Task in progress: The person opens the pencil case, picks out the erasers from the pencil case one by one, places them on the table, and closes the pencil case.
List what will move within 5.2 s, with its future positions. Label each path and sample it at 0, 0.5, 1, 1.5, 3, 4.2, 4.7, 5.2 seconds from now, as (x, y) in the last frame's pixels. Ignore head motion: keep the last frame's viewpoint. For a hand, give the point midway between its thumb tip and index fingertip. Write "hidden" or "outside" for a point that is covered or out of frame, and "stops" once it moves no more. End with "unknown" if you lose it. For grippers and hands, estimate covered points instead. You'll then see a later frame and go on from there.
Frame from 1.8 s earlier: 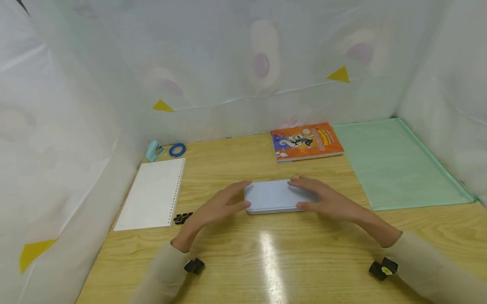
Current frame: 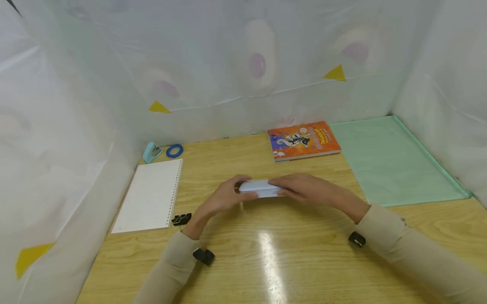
light pink eraser: hidden hidden (291, 187) (291, 187) (291, 188) (319, 167) (318, 171) hidden
left hand: (256, 186) (256, 185) (256, 190) (255, 191) (253, 195) stops
right hand: (277, 187) (277, 187) (302, 174) (305, 160) (290, 188) (321, 165) (322, 168) (315, 174)

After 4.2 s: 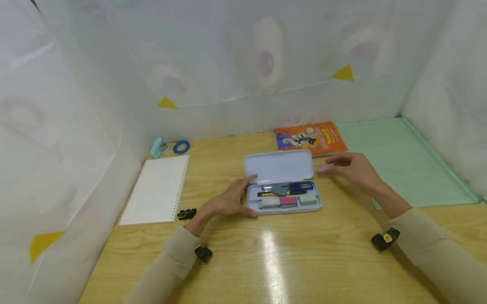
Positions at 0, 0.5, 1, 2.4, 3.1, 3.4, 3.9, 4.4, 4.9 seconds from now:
dark gray-blue eraser: (279, 191) (279, 191) (279, 191) (315, 171) (345, 173) stops
right hand: (326, 165) (328, 169) (320, 175) (321, 171) (348, 165) (349, 166) (355, 167) (319, 188) (311, 202)

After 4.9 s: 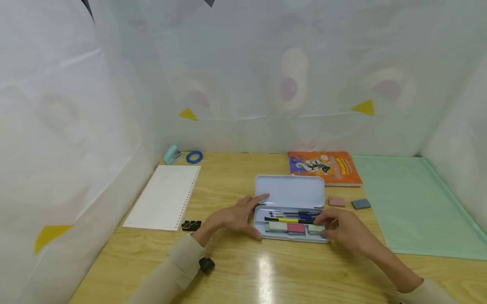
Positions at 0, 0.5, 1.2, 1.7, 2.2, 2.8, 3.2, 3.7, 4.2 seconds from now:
pale green-white eraser: (316, 228) (333, 213) (339, 210) stops
right hand: (319, 230) (334, 211) (345, 209) (347, 208) (321, 230) (321, 232) (324, 231) (322, 231) (326, 221)

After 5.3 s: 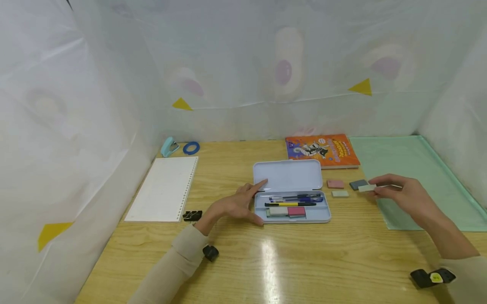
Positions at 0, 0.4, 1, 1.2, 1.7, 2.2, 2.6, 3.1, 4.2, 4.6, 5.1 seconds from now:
bright pink eraser: (297, 211) (297, 211) (297, 211) (297, 211) (297, 211) (296, 211) (296, 211) (304, 206) (341, 198) stops
right hand: (375, 185) (372, 190) (365, 189) (345, 196) (310, 208) (302, 211) (301, 213) (308, 206) (345, 194) (347, 198) (338, 201)

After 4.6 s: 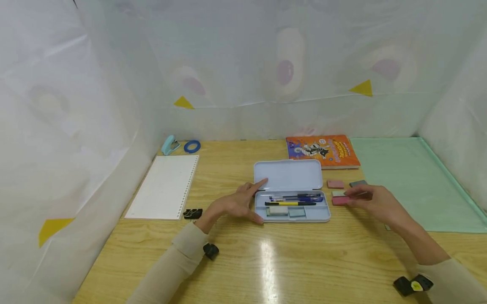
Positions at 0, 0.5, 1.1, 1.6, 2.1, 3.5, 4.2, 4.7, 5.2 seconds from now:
light blue eraser: (297, 213) (297, 213) (297, 213) (296, 213) (296, 213) (359, 195) (362, 202) stops
right hand: (347, 198) (338, 201) (301, 216) (300, 215) (298, 215) (367, 193) (370, 201) (376, 197) (321, 202)

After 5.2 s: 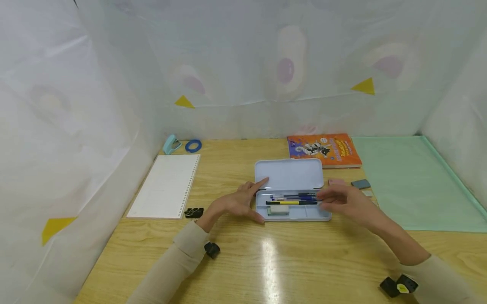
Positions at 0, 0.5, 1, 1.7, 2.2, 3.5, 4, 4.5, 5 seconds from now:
white eraser: (280, 209) (280, 209) (280, 210) (317, 200) (344, 205) hidden (347, 210) stops
right hand: (322, 201) (287, 210) (288, 211) (325, 200) (353, 204) (321, 202) (286, 213) stops

